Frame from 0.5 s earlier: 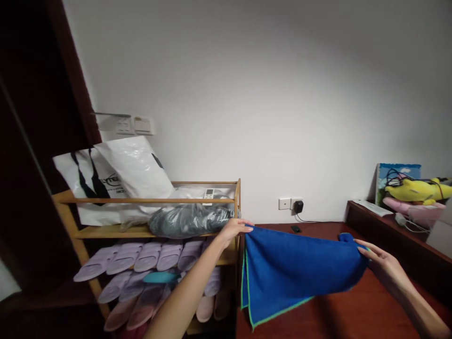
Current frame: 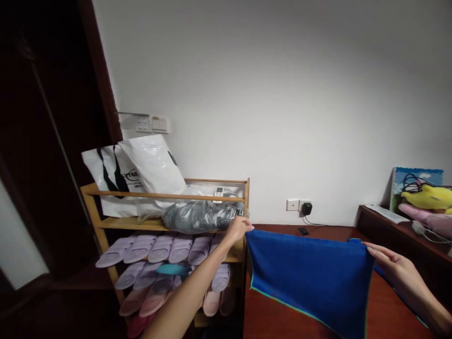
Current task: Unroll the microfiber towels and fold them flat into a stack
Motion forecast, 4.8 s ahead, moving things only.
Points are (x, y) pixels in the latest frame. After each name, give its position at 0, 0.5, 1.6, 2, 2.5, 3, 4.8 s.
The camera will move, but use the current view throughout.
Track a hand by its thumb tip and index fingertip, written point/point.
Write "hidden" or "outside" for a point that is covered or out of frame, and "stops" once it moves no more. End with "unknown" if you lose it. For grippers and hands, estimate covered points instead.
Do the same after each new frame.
blue microfiber towel with green trim: (311, 272) (317, 289) hidden outside (305, 310) (297, 246) (297, 246)
left hand: (257, 227)/(253, 227) (254, 238)/(255, 234) (239, 281)/(225, 292) (260, 274)/(250, 283) (255, 272)/(251, 276) (281, 292)/(279, 272) (278, 273)/(281, 260)
right hand: (371, 250)/(363, 244) (371, 255)/(367, 248) (413, 305)/(411, 304) (359, 291)/(360, 298) (347, 289)/(345, 293) (303, 293)/(306, 277) unknown

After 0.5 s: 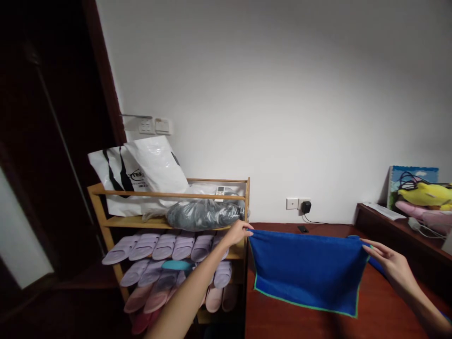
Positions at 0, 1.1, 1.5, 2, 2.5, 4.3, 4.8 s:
blue microfiber towel with green trim: (307, 268) outside outside (300, 294) (293, 238) (293, 238) (296, 255)
left hand: (254, 234)/(255, 231) (240, 271)/(227, 282) (260, 269)/(250, 278) (255, 268)/(252, 272) (280, 286)/(278, 268) (277, 269)/(280, 256) (280, 307)/(279, 285)
right hand: (364, 247)/(361, 242) (401, 292)/(400, 291) (354, 283)/(354, 290) (343, 283)/(341, 287) (301, 287)/(304, 272) unknown

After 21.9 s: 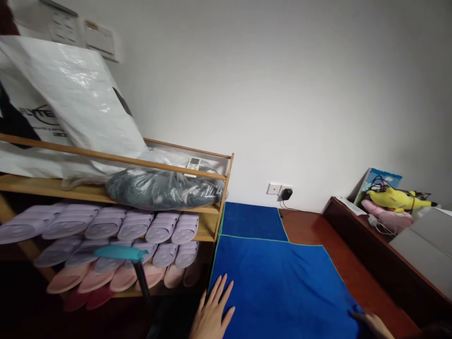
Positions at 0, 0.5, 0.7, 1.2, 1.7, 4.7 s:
blue microfiber towel with green trim: (281, 290) (286, 298) (290, 303) (291, 296) stops
left hand: (231, 306)/(234, 281) (233, 306)/(236, 282) (233, 305)/(237, 281) outside outside unknown
right hand: (355, 313)/(364, 321) (363, 313)/(368, 325) (375, 326)/(375, 330) outside/(367, 325) outside/(385, 328) (300, 254)/(303, 246)

